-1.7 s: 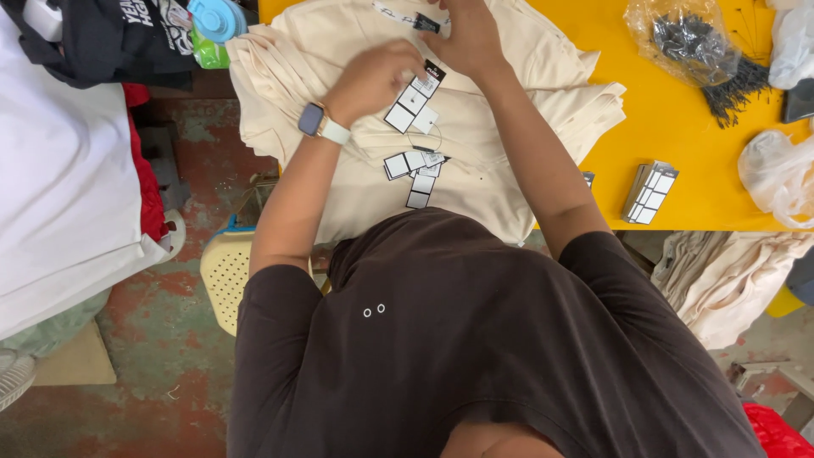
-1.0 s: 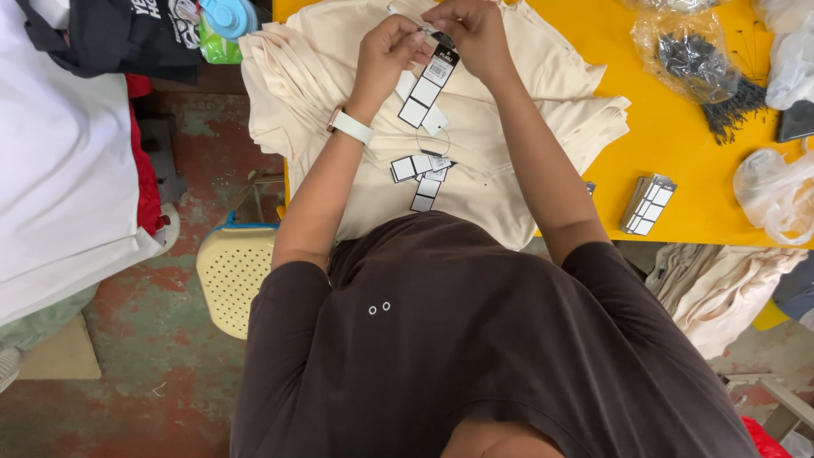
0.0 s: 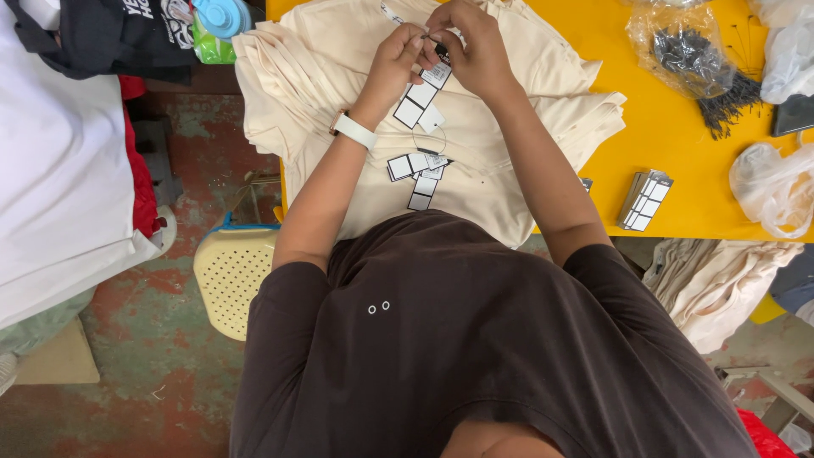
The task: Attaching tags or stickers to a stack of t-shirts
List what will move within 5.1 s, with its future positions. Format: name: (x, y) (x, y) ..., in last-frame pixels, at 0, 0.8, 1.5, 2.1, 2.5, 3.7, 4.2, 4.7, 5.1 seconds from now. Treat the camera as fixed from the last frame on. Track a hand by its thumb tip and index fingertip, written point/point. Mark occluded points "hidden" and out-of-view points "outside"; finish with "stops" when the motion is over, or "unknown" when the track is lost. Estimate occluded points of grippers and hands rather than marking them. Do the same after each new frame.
long black-and-white hang tag: (422, 92) (432, 82) (430, 89) (430, 95) (436, 102) (435, 178) stops
cream t-shirt: (464, 127) (464, 127) (464, 127) (467, 140) (469, 146) (460, 212) stops
small thread snips: hidden hidden hidden hidden hidden hidden hidden (422, 17) (433, 43)
left hand: (420, 41)/(430, 45) (434, 55)/(434, 63) (437, 60)/(436, 67) (431, 68)/(406, 72) (401, 50)/(400, 29) unknown
right hand: (446, 28)/(434, 27) (447, 26)/(455, 24) (435, 37)/(447, 37) unknown

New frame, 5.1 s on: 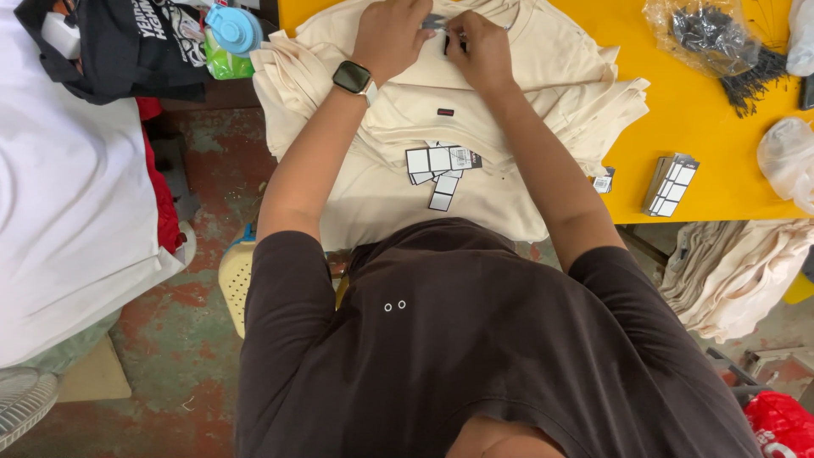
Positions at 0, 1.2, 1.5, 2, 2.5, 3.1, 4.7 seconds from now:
small barcode tag: hidden (605, 175) (605, 175) (605, 175) (599, 172) (607, 209) (708, 178)
small thread snips: (432, 22) outside (426, 19) hidden hidden hidden hidden
left hand: (432, 30)/(421, 17) (420, 2)/(399, 4) (423, 25)/(413, 14) unknown
right hand: (456, 35)/(453, 30) (448, 26)/(441, 19) (455, 21)/(448, 23) (539, 57)/(533, 70) (609, 162)/(615, 159) (688, 183)/(700, 180) unknown

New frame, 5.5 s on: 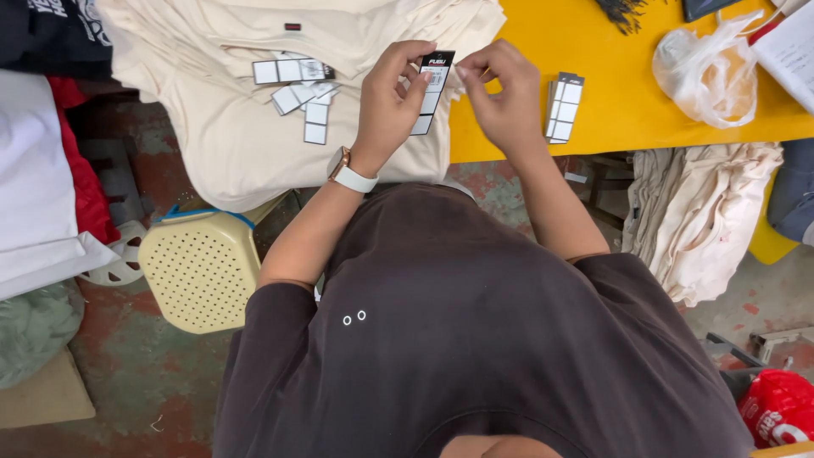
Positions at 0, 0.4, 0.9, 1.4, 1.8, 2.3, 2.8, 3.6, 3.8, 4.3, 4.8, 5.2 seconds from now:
long black-and-white hang tag: (430, 94) (352, 76) (319, 41) (285, 6) (295, 9) (244, 15) (295, 48) (290, 54) stops
small barcode tag: (434, 71) (349, 66) (315, 30) outside (289, 9) (294, 19) (298, 27) (301, 39) stops
cream t-shirt: (293, 19) (293, 19) (293, 19) (293, 19) (293, 19) (293, 19) (342, 40) (337, 47) stops
left hand: (427, 73)/(433, 47) (355, 70)/(366, 53) (297, 48)/(321, 39) (293, 19)/outside (284, 25)/(304, 8) (280, 29)/(293, 48) (298, 27)/(300, 8) outside/(299, 1) outside/(303, 1) outside/(307, 1) outside (293, 49)/(299, 32)
right hand: (465, 65)/(465, 72) (387, 64)/(389, 73) (340, 38)/(344, 45) (328, 20)/(331, 24) (322, 14)/(325, 22) (325, 35)/(320, 33) outside outside/(331, 0) (327, 1)/(324, 0) (337, 6)/outside outside outside

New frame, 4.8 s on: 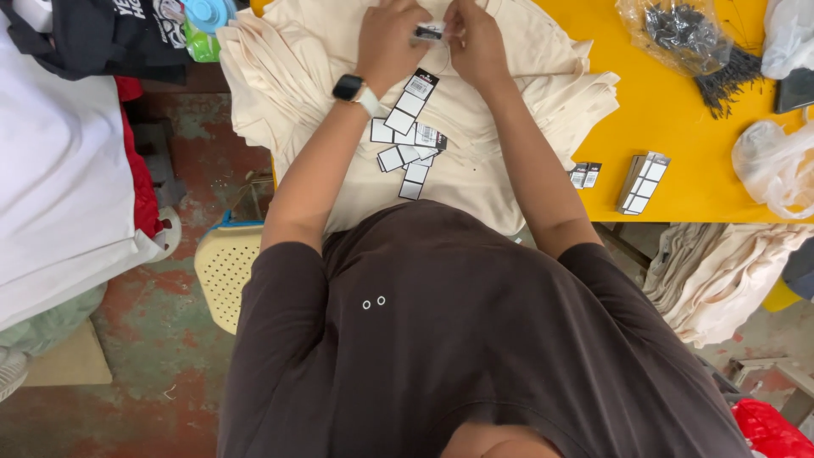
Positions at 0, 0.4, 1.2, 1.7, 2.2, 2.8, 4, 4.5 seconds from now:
long black-and-white hang tag: (412, 102) (412, 105) (419, 88) (418, 93) (418, 99) (419, 97) (396, 122) (392, 145)
small barcode tag: (421, 85) (421, 85) (427, 68) hidden hidden hidden hidden hidden
cream t-shirt: (443, 83) (442, 87) (440, 105) (440, 105) (440, 105) (440, 105) (446, 117) (446, 177)
left hand: (428, 42)/(425, 26) (406, 92)/(416, 77) (407, 53)/(396, 33) (412, 67)/(394, 49) (414, 63)/(391, 53) (412, 63)/(388, 54) (387, 48)/(392, 7) (353, 150)/(370, 125)
right hand: (457, 40)/(447, 23) (416, 20)/(410, 16) (425, 30)/(408, 41) (427, 52)/(408, 53) (414, 50)/(412, 36) (413, 51)/(411, 50) (501, 101)/(488, 88) (485, 157)/(484, 139)

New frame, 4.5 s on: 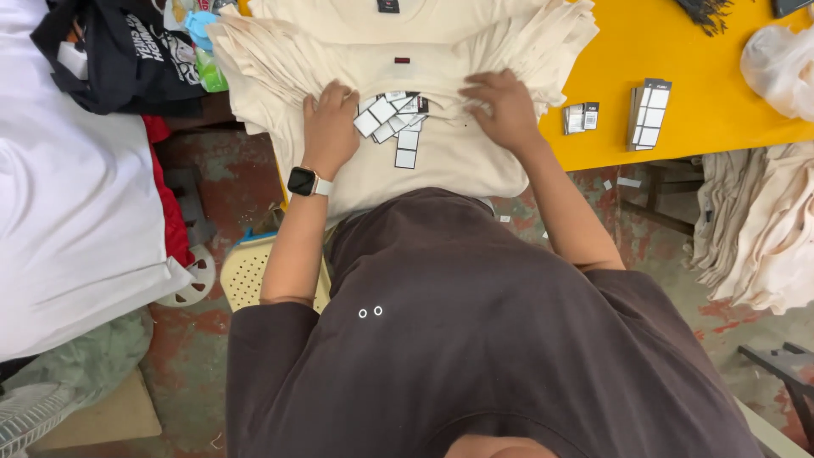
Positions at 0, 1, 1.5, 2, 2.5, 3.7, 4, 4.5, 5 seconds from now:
long black-and-white hang tag: (650, 114) (650, 114) (650, 114) (658, 115) (646, 113) (609, 105) (602, 93) (506, 91) (447, 82)
small barcode tag: (589, 117) (595, 112) (610, 125) (616, 125) (672, 95) (628, 81) (621, 67) (510, 78) (448, 75)
cream t-shirt: (439, 134) (423, 147) (423, 147) (423, 147) (423, 147) (423, 147) (423, 147) hidden hidden
left hand: (344, 122)/(357, 95) (572, 128)/(583, 129) (599, 124)/(593, 123) (607, 121)/(600, 122) (660, 95)/(650, 96) (618, 79)/(623, 58) (608, 65)/(615, 43) (499, 78)/(504, 60) (430, 91)/(448, 73)
right hand: (473, 103)/(468, 86) (587, 108)/(593, 98) (665, 81)/(675, 67) (664, 89)/(676, 89) (696, 67)/(684, 72) unknown

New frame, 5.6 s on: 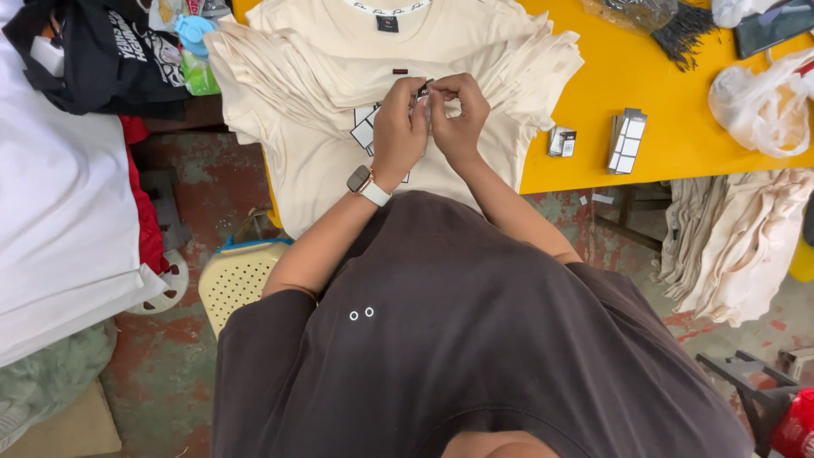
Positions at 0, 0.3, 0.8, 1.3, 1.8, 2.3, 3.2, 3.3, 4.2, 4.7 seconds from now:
long black-and-white hang tag: (422, 102) (416, 88) (361, 80) (353, 63) (355, 73) (379, 75) (387, 78) (387, 78) (384, 68) (389, 47)
small barcode tag: (424, 93) hidden hidden hidden hidden (386, 54) (396, 69) (396, 69) (393, 62) (392, 45)
cream t-shirt: (398, 60) (398, 60) (398, 60) (398, 60) (398, 60) (408, 77) (414, 83) stops
left hand: (419, 99)/(421, 84) (400, 93)/(414, 93) (402, 75)/(409, 94) (397, 54)/(407, 69) (391, 70)/(409, 66) (382, 47)/(380, 37) (383, 34)/(390, 40) (385, 33)/(390, 41) (365, 62)/(384, 50) (396, 71)/(398, 78)
right hand: (436, 87)/(433, 89) (425, 85)/(415, 76) (415, 83)/(411, 78) (412, 64)/(412, 59) (416, 23)/(421, 31) (419, 7)/outside (407, 37)/(403, 23) (417, 39)/(401, 18) (390, 47)/(393, 16) (366, 6)/(363, 4)

